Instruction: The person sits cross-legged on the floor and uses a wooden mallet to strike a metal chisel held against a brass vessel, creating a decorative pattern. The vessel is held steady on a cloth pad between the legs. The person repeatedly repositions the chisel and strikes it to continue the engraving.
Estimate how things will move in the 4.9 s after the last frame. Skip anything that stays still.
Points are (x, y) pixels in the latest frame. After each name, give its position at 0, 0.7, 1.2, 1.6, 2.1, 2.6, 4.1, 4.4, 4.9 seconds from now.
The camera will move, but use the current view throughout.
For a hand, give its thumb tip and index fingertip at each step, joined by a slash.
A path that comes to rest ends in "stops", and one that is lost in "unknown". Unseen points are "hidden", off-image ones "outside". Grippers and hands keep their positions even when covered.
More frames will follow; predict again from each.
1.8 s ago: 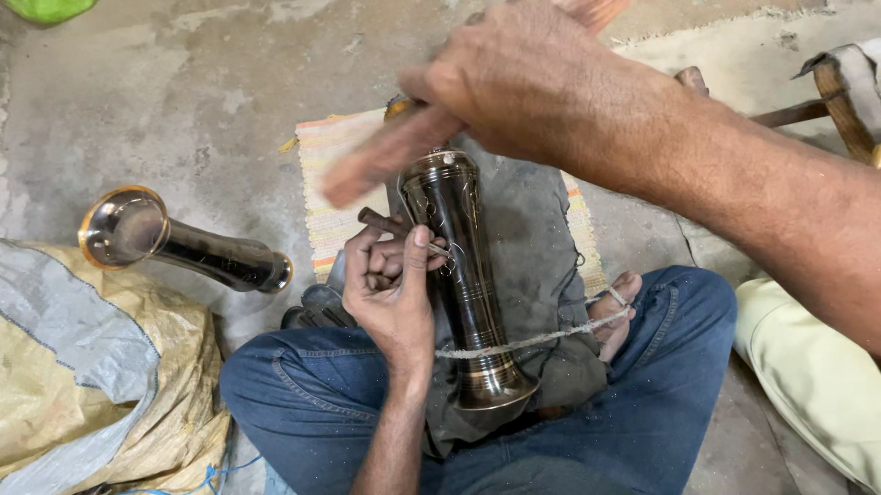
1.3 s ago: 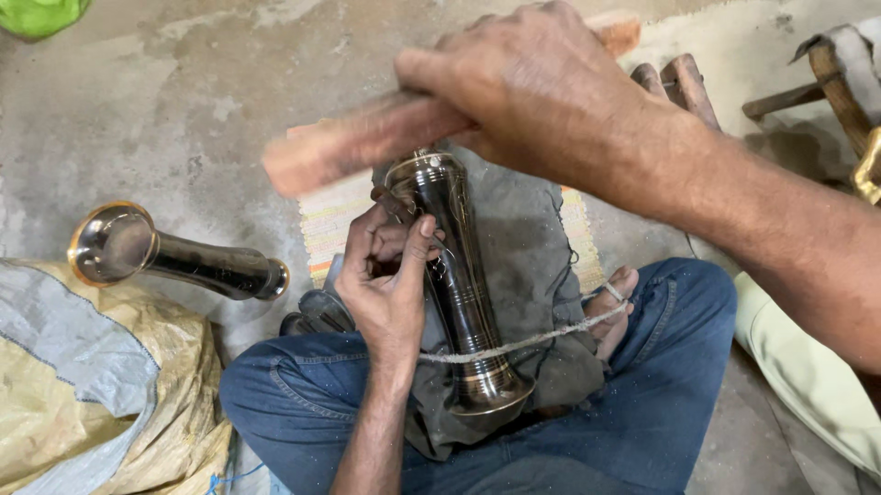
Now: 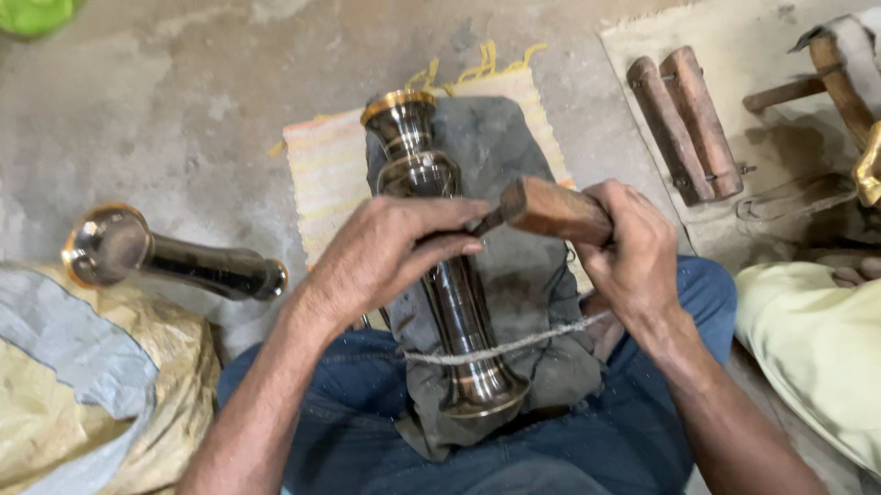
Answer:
wooden mallet stick: (575, 220) (498, 89) (460, 107) (476, 97) (564, 162) (619, 202) (605, 208) (561, 184) (485, 103)
small metal chisel: (478, 228) (412, 215) (396, 240) (421, 218) (457, 207) (495, 215) (481, 231) (448, 220) (419, 228)
left hand: (477, 255)/(488, 211) (428, 224)/(405, 189) (408, 239)/(386, 235) (435, 230)/(404, 198) (466, 220)/(451, 177) (487, 251)/(498, 209) (473, 258)/(484, 216) (454, 244)/(447, 199) (427, 233)/(410, 208)
right hand: (579, 225)/(592, 198) (511, 133)/(504, 96) (450, 93)/(403, 82) (469, 101)/(453, 74) (566, 166)/(576, 149) (579, 222)/(601, 208) (590, 218)/(601, 191) (568, 190)/(576, 167) (494, 133)/(469, 101)

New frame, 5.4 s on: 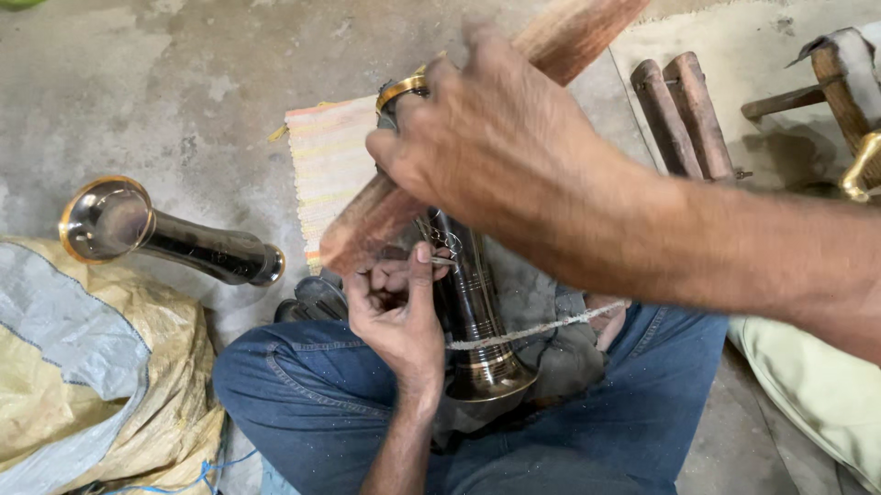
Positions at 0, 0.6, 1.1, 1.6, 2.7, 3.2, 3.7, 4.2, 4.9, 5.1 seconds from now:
wooden mallet stick: (479, 127) (537, 156) (592, 213) (630, 267) (611, 232) (605, 256) (576, 169) (546, 108) (560, 154) (581, 159)
small metal chisel: (413, 256) (473, 219) (507, 223) (525, 257) (509, 230) (519, 247) (476, 216) (421, 245) hidden hidden
left hand: (422, 253)/(393, 248) (475, 239)/(464, 200) (505, 247)/(507, 206) (505, 279)/(525, 249) (508, 257)/(511, 217) (510, 269)/(515, 243) (484, 231)/(470, 200) (442, 240)/(420, 239) (446, 274)/(417, 262) (446, 277)/(418, 265)
right hand: (463, 159)/(414, 129) (543, 161)/(544, 127) (587, 216)/(602, 196) (600, 253)/(620, 251) (604, 274)/(622, 214) (606, 272)/(613, 247) (587, 181)/(587, 166) (524, 110)/(499, 99) (522, 183)/(491, 156) (516, 197)/(502, 165)

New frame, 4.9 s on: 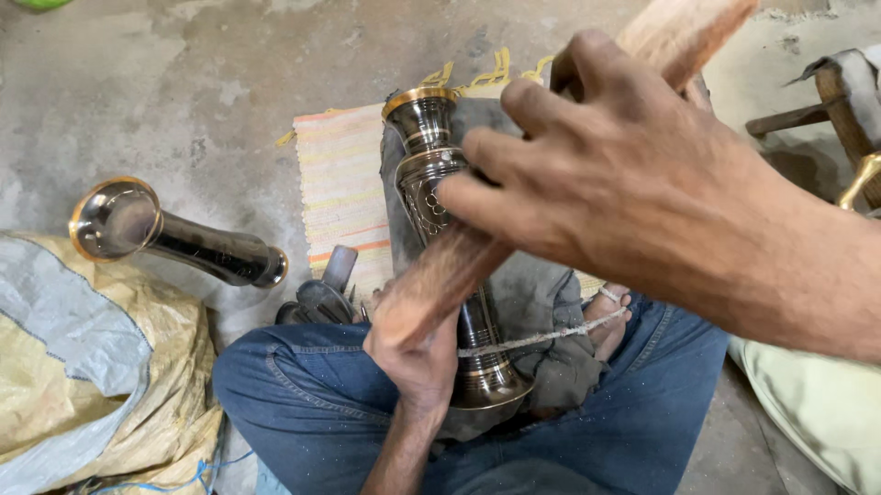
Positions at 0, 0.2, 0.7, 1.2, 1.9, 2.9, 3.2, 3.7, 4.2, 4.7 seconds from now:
wooden mallet stick: (557, 168) (578, 174) (534, 205) (516, 160) (595, 158) (607, 220) (621, 152) (551, 145) (533, 134) (447, 135)
small metal chisel: hidden hidden hidden (414, 273) (457, 230) (502, 240) (481, 221) (442, 225) (436, 232) (406, 261)
left hand: (443, 281)/(414, 268) (442, 284)/(415, 271) (431, 279)/(397, 263) (433, 266)/(406, 263) (471, 240)/(450, 216) (491, 270)/(496, 235) (479, 249)/(483, 216) (452, 241)/(443, 206) (447, 243)/(432, 214) (422, 258)/(404, 262)
right hand: (520, 194)/(489, 167) (513, 208)/(499, 176) (529, 218)/(504, 183) (497, 176)/(460, 152) (580, 166)/(590, 133) (610, 223)/(625, 207) (584, 191)/(616, 171) (551, 170)/(548, 130) (518, 147)/(514, 117) (443, 147)/(401, 121)

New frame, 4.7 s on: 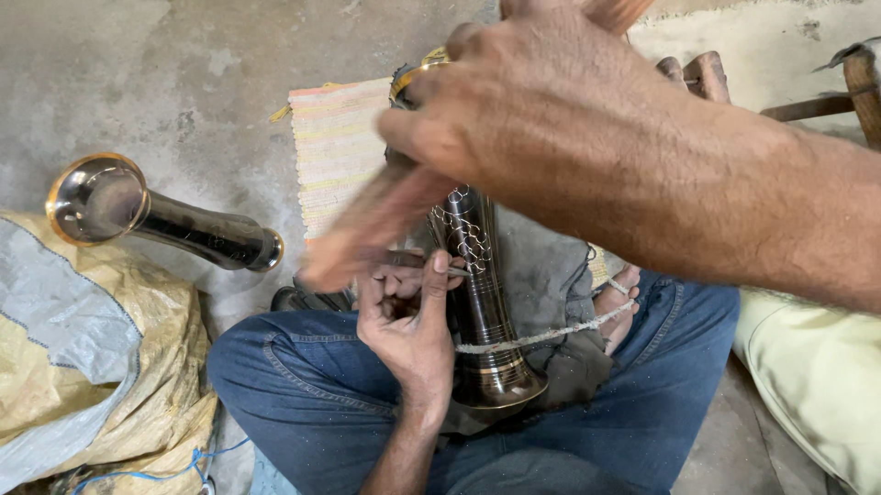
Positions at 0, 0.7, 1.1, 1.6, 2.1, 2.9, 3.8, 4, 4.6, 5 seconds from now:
wooden mallet stick: (475, 135) (559, 408) (596, 364) (616, 148) (620, 138) (609, 174) (624, 196) (626, 209) (614, 159) (580, 147)
small metal chisel: (420, 263) (373, 271) (473, 247) (460, 237) (460, 232) (503, 210) (554, 212) (562, 221) (518, 202) (468, 227)
dark brass vase with gold rim: (465, 238) (484, 243) (504, 245) stops
left hand: (437, 261)/(417, 263) (387, 269)/(369, 252) (491, 260)/(462, 224) (484, 244)/(445, 230) (487, 239)/(454, 233) (516, 240)/(495, 202) (556, 239)/(549, 195) (560, 248)/(562, 211) (525, 232)/(508, 189) (493, 240)/(462, 229)
right hand: (470, 147)/(427, 118) (550, 432)/(547, 356) (573, 397)/(575, 341) (597, 160)/(609, 104) (609, 151)/(607, 103) (603, 187)/(624, 162) (599, 217)/(622, 211) (605, 231)/(618, 212) (613, 202)/(625, 176) (589, 158)/(594, 122)

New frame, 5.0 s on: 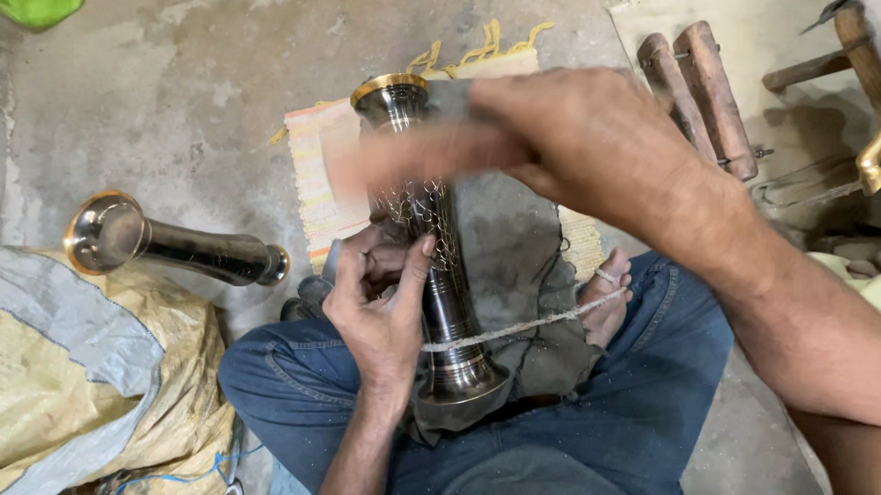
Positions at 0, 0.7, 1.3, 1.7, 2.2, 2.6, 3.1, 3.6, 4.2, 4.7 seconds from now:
wooden mallet stick: (493, 144) (497, 139) (547, 133) (590, 170) (595, 205) (596, 229) (572, 203) (535, 149) (488, 113) (520, 112)
small metal chisel: (401, 234) (401, 238) (453, 196) (486, 203) (496, 222) (500, 231) (478, 205) (427, 212) (397, 230) (408, 217)
left hand: (427, 244)/(396, 236) (425, 238)/(393, 231) (463, 221)/(443, 188) (483, 231)/(478, 188) (486, 248)/(496, 211) (486, 257)/(501, 222) (471, 242)/(474, 197) (441, 226)/(417, 195) (417, 229)/(385, 231) (430, 227)/(403, 223)
right hand: (506, 154)/(498, 120) (482, 137)/(469, 99) (547, 178)/(553, 148) (562, 224)/(580, 202) (564, 222)/(588, 215) (574, 230)/(596, 211) (573, 221)/(589, 194) (542, 164)/(544, 127) (485, 107)/(471, 77) (500, 108)/(481, 84)

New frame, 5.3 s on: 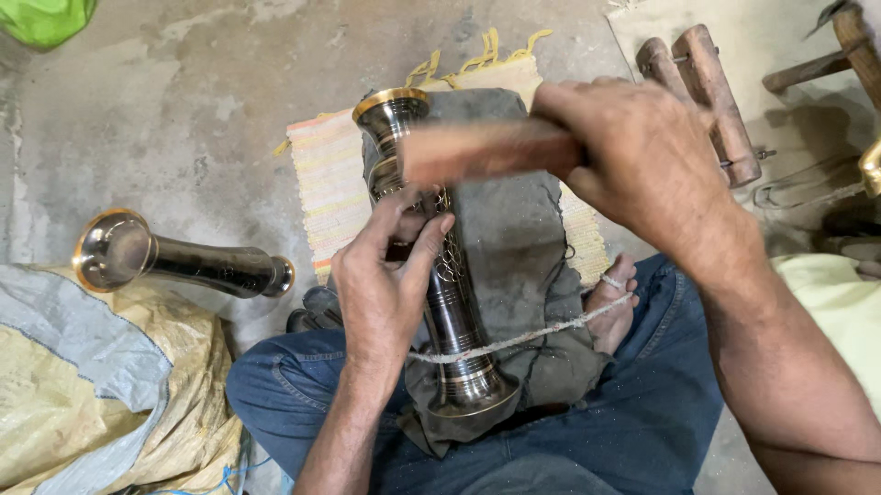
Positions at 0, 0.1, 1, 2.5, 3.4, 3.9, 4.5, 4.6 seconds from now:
wooden mallet stick: (551, 144) (543, 132) (613, 201) (539, 150) (485, 96) (568, 129) (591, 173) (599, 172)
small metal chisel: (429, 205) (438, 191) (485, 198) (433, 203) (406, 198) (453, 174) (486, 183) (486, 181)
left hand: (444, 222)/(419, 188) (450, 218)/(426, 181) (475, 229)/(480, 183) (441, 220)/(428, 185) (429, 209)/(401, 205) (463, 197)/(444, 158) (483, 212)/(478, 168) (483, 212)/(480, 166)
right hand: (555, 153)/(555, 119) (563, 156)/(563, 129) (575, 219)/(602, 188) (546, 162)/(552, 133) (507, 113)/(500, 80) (571, 137)/(580, 115) (558, 204)/(578, 178) (560, 204)/(582, 175)

